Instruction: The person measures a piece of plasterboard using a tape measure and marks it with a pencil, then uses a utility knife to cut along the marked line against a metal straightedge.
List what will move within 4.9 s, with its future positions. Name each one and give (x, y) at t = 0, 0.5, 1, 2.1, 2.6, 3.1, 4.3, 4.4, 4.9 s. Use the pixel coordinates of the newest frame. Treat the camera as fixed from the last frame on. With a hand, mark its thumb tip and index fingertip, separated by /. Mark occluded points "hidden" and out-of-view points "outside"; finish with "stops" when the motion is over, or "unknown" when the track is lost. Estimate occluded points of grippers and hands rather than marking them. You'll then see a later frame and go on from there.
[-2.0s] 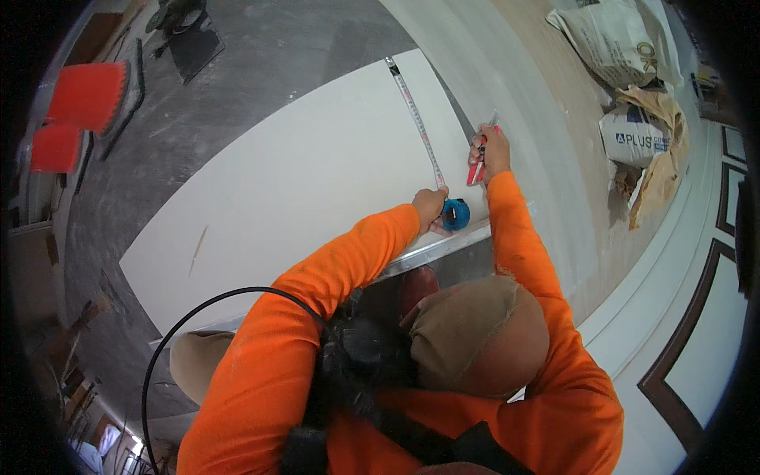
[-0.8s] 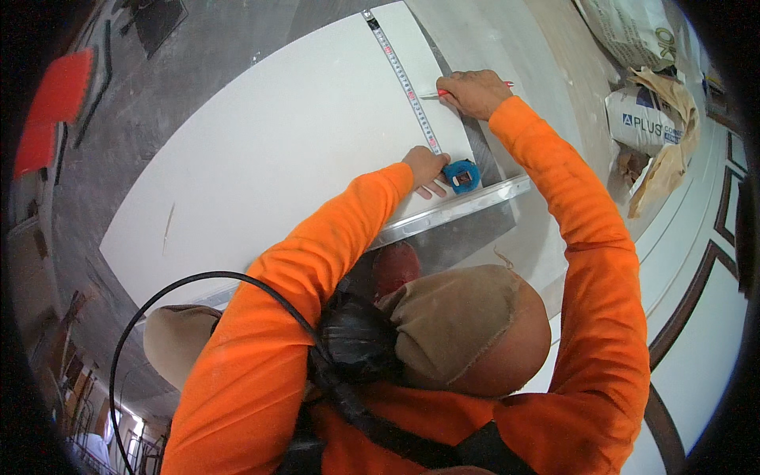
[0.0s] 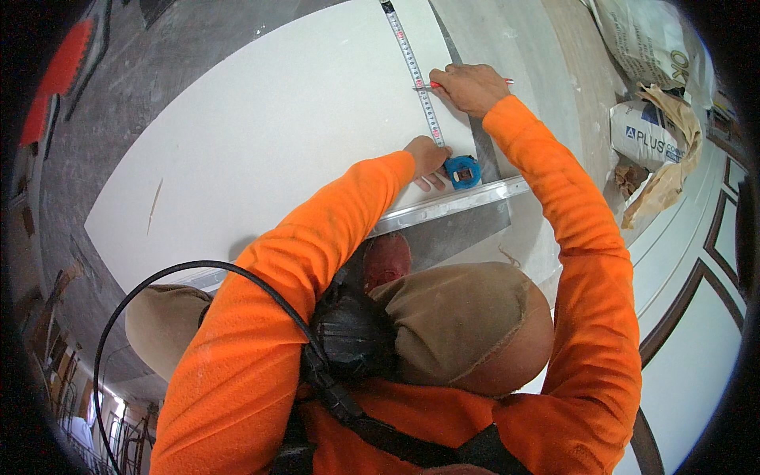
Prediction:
blue tape measure: (462, 171) (462, 172) (463, 172) (462, 172) (461, 173) (396, 162) (160, 273) (155, 288) (184, 324)
red utility knife: (439, 85) (438, 87) (439, 87) (436, 87) (436, 86) (450, 87) (434, 87) (433, 89) (463, 183)
left hand: (452, 151)/(446, 167) (452, 151)/(446, 166) (452, 151)/(447, 164) (453, 153)/(448, 166) (452, 152)/(445, 164) (401, 130)/(410, 148) (214, 319)/(221, 323) (219, 323)/(225, 326) (241, 333)/(243, 332)
right hand: (436, 88)/(444, 81) (436, 89)/(443, 82) (437, 87)/(442, 81) (439, 86)/(443, 80) (438, 86)/(443, 82) (449, 89)/(454, 84) (443, 86)/(440, 82) (442, 90)/(439, 84) (461, 197)/(457, 169)

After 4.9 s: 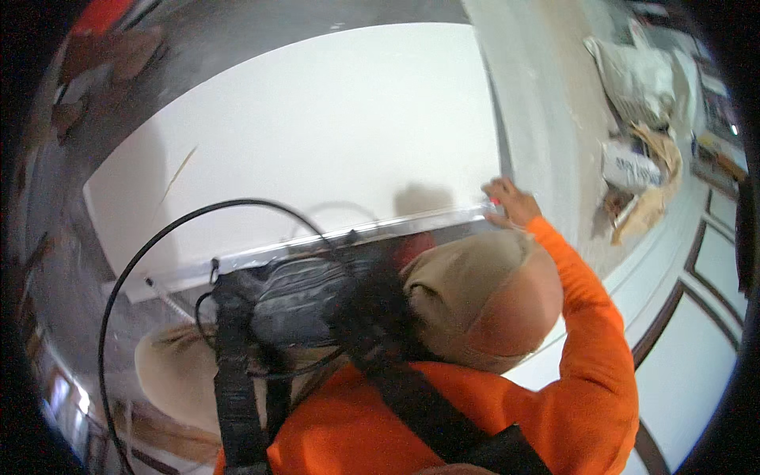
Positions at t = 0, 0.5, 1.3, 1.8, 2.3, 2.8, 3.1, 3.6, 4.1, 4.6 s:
red utility knife: (494, 203) (483, 188) (465, 165) (475, 148) (473, 143) (463, 140) (468, 139) (481, 146) (493, 153) (502, 166)
long metal straightedge: (315, 243) (315, 243) (252, 202) (246, 172) (251, 170) (266, 170) (291, 160) (244, 167) (287, 151) (320, 157)
left hand: (239, 327)/(239, 327) (280, 348)/(269, 347) (166, 229)/(156, 257) (163, 201)/(145, 229) (162, 199)/(144, 229) (161, 200)/(143, 231) (177, 196)/(152, 221) (179, 203)/(148, 223) (167, 212)/(139, 221) (172, 216)/(144, 221)
right hand: (491, 215)/(490, 191) (497, 209)/(490, 188) (463, 170)/(456, 149) (471, 153)/(465, 131) (470, 146)/(464, 124) (460, 147)/(457, 123) (464, 150)/(464, 126) (512, 133)/(522, 121) (506, 124)/(502, 132) (512, 129)/(515, 137)

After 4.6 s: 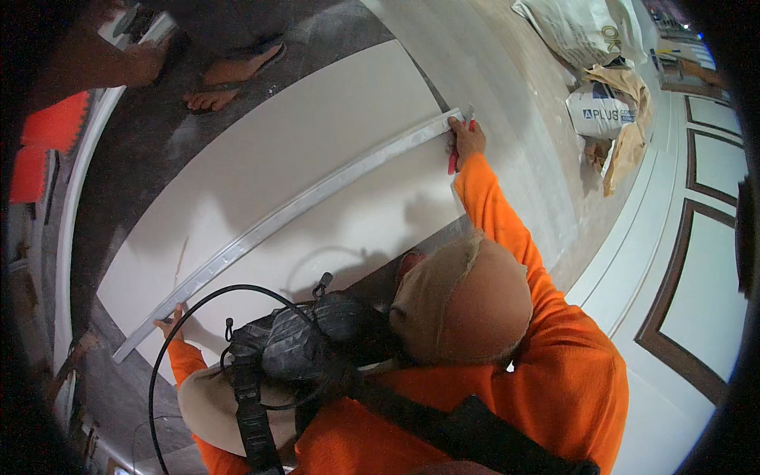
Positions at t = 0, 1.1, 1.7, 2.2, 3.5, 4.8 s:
red utility knife: (455, 158) (453, 144) (461, 146) (460, 147) (477, 152) hidden
long metal straightedge: (291, 209) (290, 210) (292, 213) (293, 212) (282, 250) (274, 257)
left hand: (179, 304)/(156, 316) (174, 314)/(152, 325) (175, 314)/(153, 324) (176, 314)/(153, 325) (192, 318)/(172, 317) (201, 321)/(181, 319)
right hand: (451, 119)/(457, 125) (458, 112)/(459, 117) (462, 113)/(465, 117) (463, 113)/(464, 116) (459, 141)/(465, 149) (373, 349)/(378, 339)

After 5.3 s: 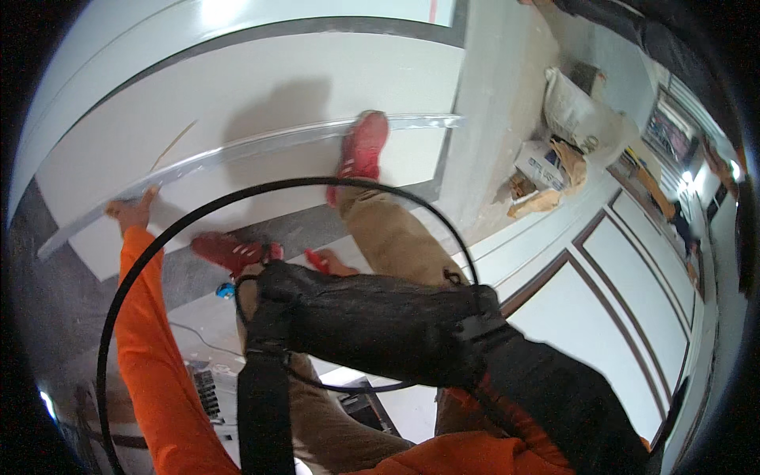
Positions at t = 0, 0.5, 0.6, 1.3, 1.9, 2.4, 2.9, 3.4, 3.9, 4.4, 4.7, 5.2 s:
red utility knife: (316, 260) (189, 137) (136, 146) (68, 190) (78, 191) (87, 192) (138, 167) (239, 134) (265, 132) (301, 126) (315, 125) (345, 116)
long metal straightedge: (255, 145) (175, 165) (163, 169) (143, 179) (145, 176) (156, 173) (182, 165) (186, 157) (215, 151) (263, 142) (254, 147) (256, 139)
left hand: (153, 185)/(110, 200) (136, 182)/(91, 203) (135, 181)/(90, 203) (137, 178)/(94, 193) (139, 173)/(94, 194) (138, 174)/(93, 195) (135, 175)/(91, 201) (132, 180)/(89, 203) (236, 147)/(173, 162) (255, 143)/(193, 156) (246, 147)/(195, 159) (244, 139)/(180, 154)
right hand: (378, 258)/(375, 257) (198, 147)/(189, 130) (148, 155)/(141, 140) (70, 195)/(72, 179) (76, 190)/(75, 183) (93, 199)/(93, 178) (146, 166)/(149, 156) (254, 134)/(250, 125) (286, 130)/(284, 123) (325, 129)/(316, 120) (338, 127)/(327, 117) (364, 117)/(359, 111)

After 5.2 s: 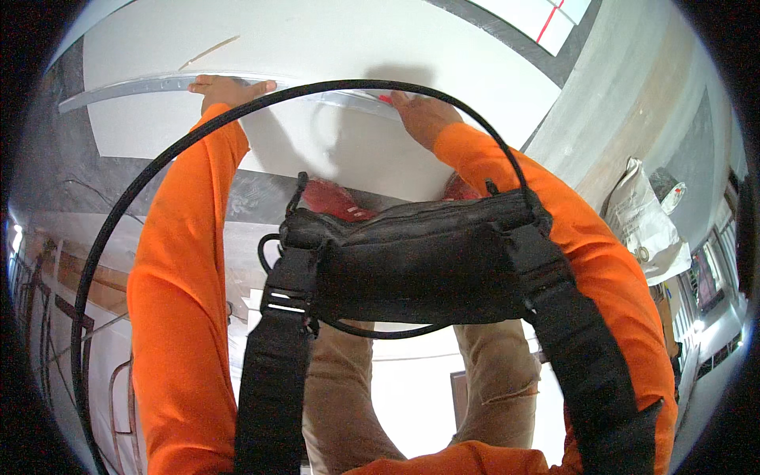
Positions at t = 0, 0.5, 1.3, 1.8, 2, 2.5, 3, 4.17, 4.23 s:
red utility knife: (387, 99) (475, 133) (507, 152) (505, 152) (501, 148) (583, 217) (505, 147) (317, 214) (299, 204)
long metal straightedge: (285, 89) (317, 95) (326, 103) (315, 103) (326, 104) (323, 103) (328, 101) (187, 209) (183, 199)
left hand: (272, 84)/(204, 77) (258, 85)/(186, 82) (245, 91)/(179, 92) (242, 90)/(188, 86) (245, 86)/(190, 87) (243, 89)/(182, 91) (287, 78)/(274, 98) (176, 170)/(184, 176) (159, 170)/(168, 177)
right hand: (407, 107)/(406, 99) (492, 147)/(486, 130) (521, 166)/(515, 152) (522, 169)/(516, 153) (519, 165)/(512, 149) (581, 218)/(581, 209) (504, 173)/(512, 145) (331, 230)/(329, 204) (300, 220)/(297, 193)

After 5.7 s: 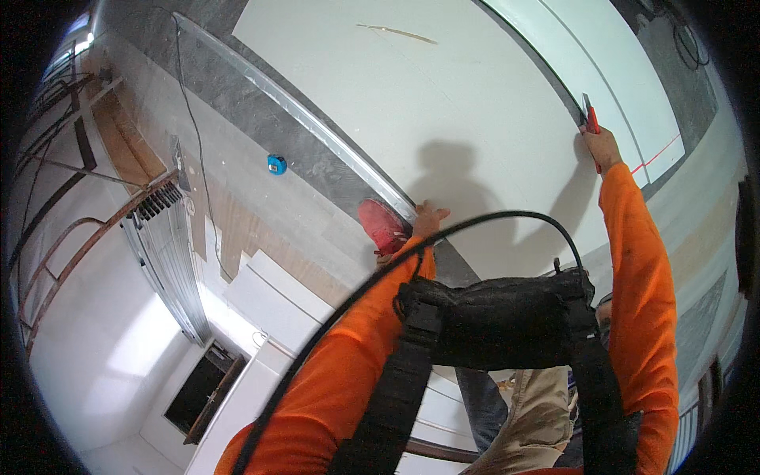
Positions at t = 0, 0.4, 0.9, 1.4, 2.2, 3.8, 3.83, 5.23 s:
red utility knife: (591, 121) (609, 212) (485, 342) (505, 238) (473, 234) (305, 36) (308, 41) (496, 266)
white plasterboard sheet with brown back: (457, 119) (439, 125) (377, 196) (403, 168) (408, 120) (402, 85) (405, 89) (419, 170)
left hand: (439, 217)/(445, 207) (483, 124)/(429, 131) (316, 238)/(317, 212) (355, 215)/(356, 199) (371, 192)/(375, 193) (397, 194)/(399, 205) (397, 194)/(399, 205) (365, 177)/(367, 174)
right hand: (584, 130)/(584, 136) (595, 239)/(588, 227) (472, 354)/(466, 327) (498, 255)/(500, 229) (466, 251)/(476, 239) (308, 42)/(307, 29) (314, 47)/(313, 34) (500, 285)/(494, 262)

